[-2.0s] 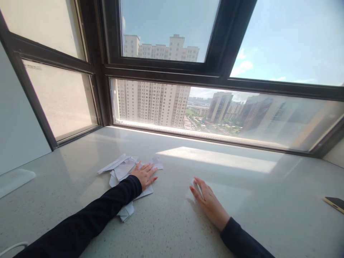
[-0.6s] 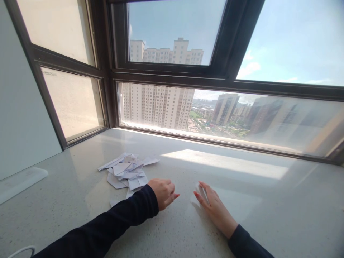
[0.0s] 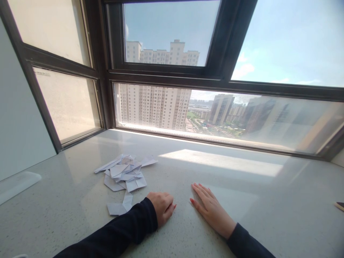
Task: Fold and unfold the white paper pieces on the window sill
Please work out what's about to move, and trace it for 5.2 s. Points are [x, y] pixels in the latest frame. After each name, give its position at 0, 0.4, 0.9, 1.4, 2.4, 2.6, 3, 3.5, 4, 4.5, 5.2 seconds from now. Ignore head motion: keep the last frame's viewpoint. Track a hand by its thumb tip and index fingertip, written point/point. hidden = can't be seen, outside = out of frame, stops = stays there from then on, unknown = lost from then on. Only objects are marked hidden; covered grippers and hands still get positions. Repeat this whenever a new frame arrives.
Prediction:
pile of folded white paper pieces: [125, 173] [125, 173] [125, 173] [125, 173] [125, 173] [125, 173] [125, 173] [138, 178] [154, 186] [170, 197] [175, 192]
V-shaped folded white paper: [121, 206] [121, 206] [121, 206] [121, 206] [121, 206] [121, 206] [122, 209] [123, 211] [129, 234] [131, 242] [148, 228]
left hand: [174, 207]/[170, 209] [174, 207]/[170, 209] [174, 206]/[170, 210] [174, 206]/[170, 210] [173, 207]/[169, 210] [174, 206]/[169, 210] [161, 179]/[158, 182] [139, 169]/[133, 163] [149, 175]/[143, 166] [170, 189]/[165, 177] [167, 218]/[172, 181]
right hand: [191, 200]/[191, 187] [192, 201]/[190, 188] [192, 201]/[190, 188] [192, 201]/[191, 188] [192, 201]/[192, 187] [192, 201]/[191, 187] [192, 201]/[192, 187] [192, 200]/[192, 187] [192, 200]/[191, 187] [186, 218]/[183, 187] [190, 202]/[185, 196]

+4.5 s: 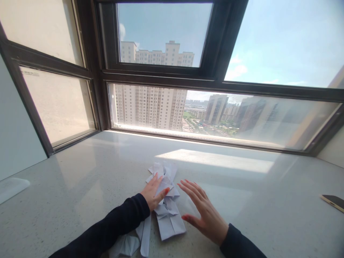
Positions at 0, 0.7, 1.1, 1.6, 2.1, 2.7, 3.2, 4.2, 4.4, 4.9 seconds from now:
pile of folded white paper pieces: [166, 197] [170, 192] [168, 190] [166, 191] [167, 192] [171, 198] stops
heart-shaped folded white paper: hidden hidden hidden [181, 194] [184, 193] [191, 196] [174, 178] [162, 172] stops
heart-shaped folded white paper: hidden hidden hidden [169, 173] [169, 173] [169, 173] [172, 173] [175, 172] [177, 168] [179, 178]
V-shaped folded white paper: [126, 246] [144, 230] [144, 230] [143, 231] [149, 217] [155, 208] stops
left hand: [166, 189]/[161, 177] [163, 219]/[168, 181] [162, 184]/[160, 170] [146, 230]/[156, 178] [154, 220]/[158, 177] [168, 187]/[169, 180] [169, 185]/[169, 192] [162, 178]/[163, 182] [161, 178]/[161, 181] [163, 181]/[162, 181]
right hand: [181, 218]/[178, 186] [185, 201]/[181, 195] [178, 224]/[173, 196] [180, 214]/[179, 187] [186, 199]/[187, 184] [198, 193]/[200, 180] [191, 193]/[194, 174] [174, 161]/[175, 159] [185, 158]/[186, 153] [191, 179]/[201, 167]

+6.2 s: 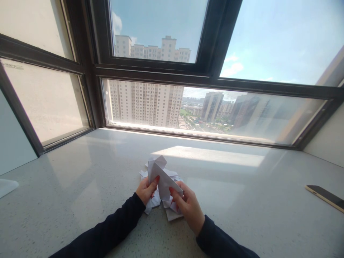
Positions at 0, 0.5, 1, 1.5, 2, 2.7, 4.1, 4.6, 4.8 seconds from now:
heart-shaped folded white paper: [167, 184] [170, 186] [169, 195] [164, 202] [168, 198] [169, 198] [170, 183] stops
left hand: [159, 178]/[157, 183] [158, 177]/[159, 183] [154, 173]/[157, 181] [153, 172]/[156, 180] [158, 176]/[161, 188] [158, 177]/[160, 189] unknown
right hand: [171, 189]/[170, 193] [174, 186]/[176, 191] [171, 189]/[172, 193] [167, 194]/[167, 198] [170, 191]/[170, 191] [171, 190]/[171, 191] [178, 183]/[184, 171] [174, 186]/[178, 176] [175, 186]/[180, 175]

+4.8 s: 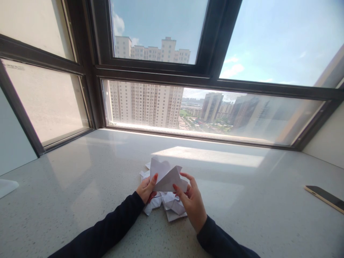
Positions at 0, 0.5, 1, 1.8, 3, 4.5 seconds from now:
heart-shaped folded white paper: [160, 170] [166, 175] [166, 175] [166, 174] [168, 178] [167, 180]
left hand: [157, 175]/[161, 184] [162, 180]/[169, 188] [165, 183]/[169, 190] [160, 180]/[166, 187] [167, 188]/[169, 188] [167, 188]/[171, 193]

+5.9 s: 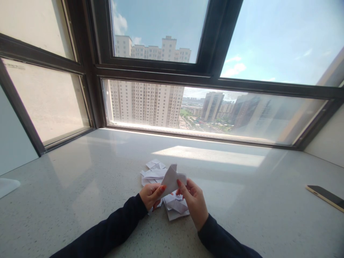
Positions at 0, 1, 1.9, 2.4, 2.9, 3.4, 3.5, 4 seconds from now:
heart-shaped folded white paper: [170, 179] [170, 179] [142, 158] [146, 159] [129, 154] stops
heart-shaped folded white paper: [173, 181] [172, 180] [142, 158] [146, 159] [129, 154] stops
pointed folded white paper: hidden hidden [177, 190] [178, 188] [184, 184] [184, 191] [185, 192] [184, 194]
left hand: [164, 186]/[169, 198] [167, 188]/[168, 197] [142, 164]/[146, 171] [145, 164]/[149, 171] [131, 158]/[137, 163] stops
right hand: [179, 182]/[177, 188] [177, 182]/[175, 184] [174, 195]/[172, 177] [181, 182]/[180, 172] [183, 182]/[182, 174] [182, 180]/[178, 177] [182, 179]/[177, 177] [184, 179]/[181, 177]

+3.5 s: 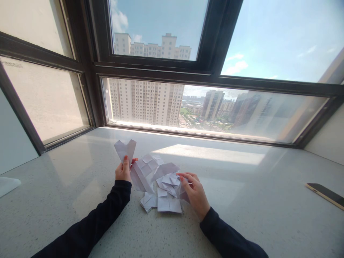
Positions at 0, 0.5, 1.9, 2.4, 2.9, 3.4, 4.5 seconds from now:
heart-shaped folded white paper: [125, 152] [126, 152] [134, 154] [138, 155] [138, 156] [139, 156] [146, 158]
heart-shaped folded white paper: [125, 152] [126, 152] [134, 154] [138, 155] [138, 156] [139, 156] [146, 158]
pointed folded white paper: [184, 190] [184, 192] [178, 179] [174, 179] [180, 168] [181, 168] [162, 190]
left hand: [127, 156]/[135, 160] [128, 157]/[136, 161] [134, 158]/[141, 164] [138, 159]/[143, 167] [138, 160]/[143, 168] [138, 160]/[144, 170] [147, 163]/[151, 169]
right hand: [182, 177]/[177, 176] [183, 177]/[181, 175] [178, 183]/[175, 179] [178, 183]/[174, 181] [189, 175]/[185, 174] [191, 174]/[187, 174] [175, 192]/[166, 188]

